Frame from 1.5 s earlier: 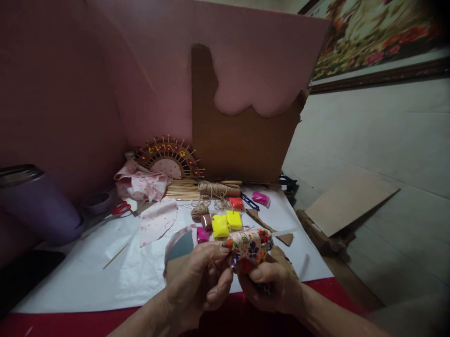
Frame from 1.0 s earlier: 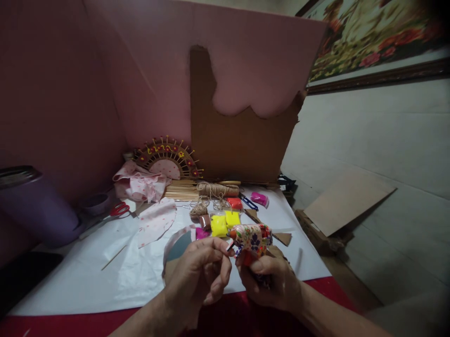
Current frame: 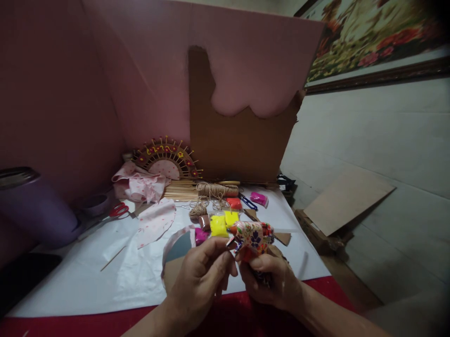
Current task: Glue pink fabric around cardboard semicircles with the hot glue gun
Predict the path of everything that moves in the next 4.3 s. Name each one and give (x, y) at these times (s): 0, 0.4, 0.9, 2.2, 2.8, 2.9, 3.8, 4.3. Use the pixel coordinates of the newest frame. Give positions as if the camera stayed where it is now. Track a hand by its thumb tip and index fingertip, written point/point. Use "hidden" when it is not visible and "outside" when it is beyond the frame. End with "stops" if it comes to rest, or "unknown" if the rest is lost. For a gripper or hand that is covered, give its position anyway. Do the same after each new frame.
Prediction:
left hand: (233, 252)/(236, 255) (227, 248)/(233, 256) (226, 243)/(230, 258) (226, 247)/(229, 264) (225, 246)/(228, 266) (225, 247)/(228, 265) (222, 248)/(221, 269) (221, 238)/(221, 253)
right hand: (252, 261)/(243, 269) (250, 261)/(237, 260) stops

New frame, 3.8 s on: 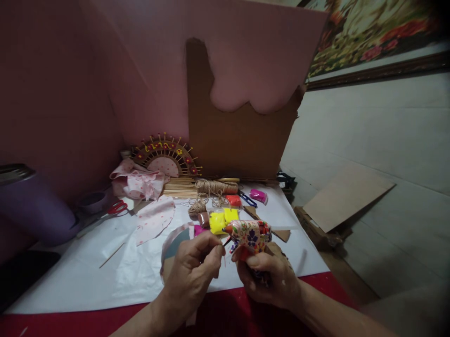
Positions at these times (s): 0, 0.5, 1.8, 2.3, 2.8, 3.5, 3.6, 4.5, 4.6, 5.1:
floral-patterned hot glue gun: (250, 236) (252, 233) (251, 225) (249, 233) (248, 241) (248, 243) (248, 241) (247, 244) (247, 242) (248, 240)
left hand: (221, 245)/(219, 266) (219, 235)/(220, 250) unknown
right hand: (249, 258)/(234, 260) (250, 254)/(236, 257) (245, 240)/(235, 241) (243, 250)/(232, 250) (240, 262)/(236, 266) (241, 266)/(238, 270) (242, 264)/(237, 268) (241, 266)/(234, 270) (241, 264)/(237, 274) (243, 265)/(247, 280)

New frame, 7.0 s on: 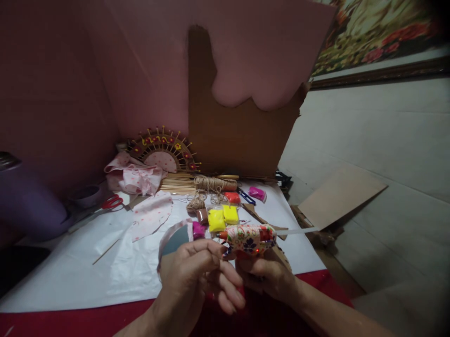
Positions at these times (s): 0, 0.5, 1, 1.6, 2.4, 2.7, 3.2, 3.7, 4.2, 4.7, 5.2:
floral-patterned hot glue gun: (250, 241) (251, 239) (249, 235) (246, 235) (244, 234) (244, 235) (247, 236) (246, 236) (244, 233) (244, 225) (241, 231)
left hand: (226, 252)/(226, 262) (227, 254)/(224, 259) (229, 247)/(227, 256) (233, 242)/(228, 254) (232, 243)/(227, 251) (227, 241)/(227, 253) (224, 238)/(226, 258) (227, 240)/(225, 254) (230, 242)/(227, 248) (224, 236)/(221, 229) (216, 242)/(220, 246)
right hand: (242, 265)/(236, 264) (242, 264)/(242, 268) (243, 258)/(241, 262) (239, 254)/(238, 263) (238, 254)/(238, 267) (238, 254)/(235, 262) (239, 256)/(232, 257) (239, 254)/(233, 257) (238, 249)/(240, 266) (237, 240)/(242, 270) (235, 246)/(242, 278)

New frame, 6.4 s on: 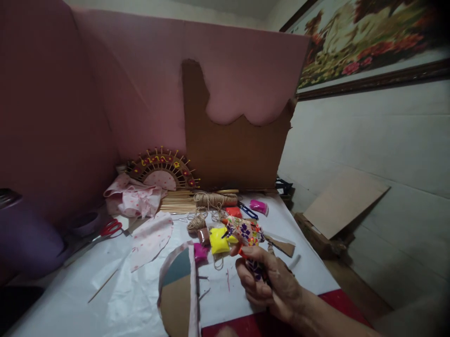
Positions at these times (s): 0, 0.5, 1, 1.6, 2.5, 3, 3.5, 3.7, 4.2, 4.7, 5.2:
floral-patterned hot glue gun: (245, 233) (245, 238) (245, 240) (245, 242) (256, 241) (256, 242) (270, 230) (271, 224) (281, 211) (259, 226) (262, 218)
cardboard semicircle covered in pink fabric: (179, 290) (179, 290) (179, 290) (179, 290) (198, 312) (213, 317) (220, 261) (225, 246) (224, 218) (197, 244) (214, 258)
right hand: (243, 248)/(245, 271) (243, 258)/(239, 271) (239, 255)/(245, 290) (238, 258)/(241, 288) (236, 267)/(237, 268) (235, 268)/(249, 284) (250, 240)/(255, 243) (252, 234)/(257, 238) (255, 218)/(262, 224) (233, 242)/(238, 248) (246, 232)/(245, 238)

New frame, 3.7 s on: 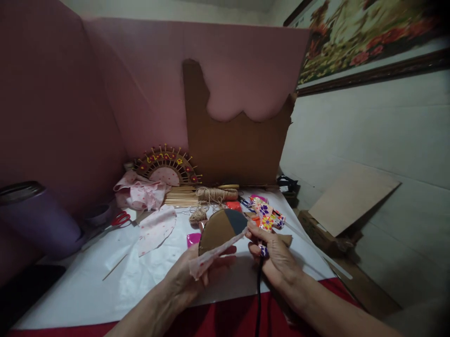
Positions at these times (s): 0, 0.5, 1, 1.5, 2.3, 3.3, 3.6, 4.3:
floral-patterned hot glue gun: (265, 214) (274, 202) (252, 215) (256, 208) (287, 218) (261, 216) stops
cardboard semicircle covered in pink fabric: (221, 234) (221, 209) (195, 231) (210, 243) (226, 268) (228, 271) (230, 273) (176, 223)
left hand: (223, 249)/(228, 243) (221, 253)/(223, 253) (207, 228)/(219, 232) (223, 250)/(230, 245) (220, 267)/(243, 266) (201, 245)/(222, 239) (212, 257)/(237, 245) (196, 228)/(199, 214)
right hand: (247, 223)/(252, 227) (249, 208)/(257, 214) (227, 229)/(233, 235) (240, 220)/(240, 227) (259, 225)/(254, 225) (239, 241)/(242, 246) (239, 242)/(236, 242) (246, 221)/(240, 237)

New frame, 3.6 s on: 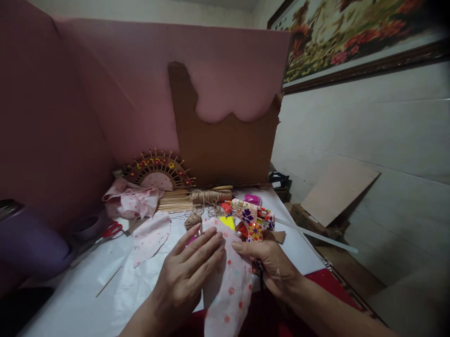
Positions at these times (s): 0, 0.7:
cardboard semicircle covered in pink fabric: (226, 277) (170, 232)
left hand: (208, 263)/(231, 250) (191, 236)/(193, 221)
right hand: (233, 245)/(231, 245) (240, 224)/(235, 240)

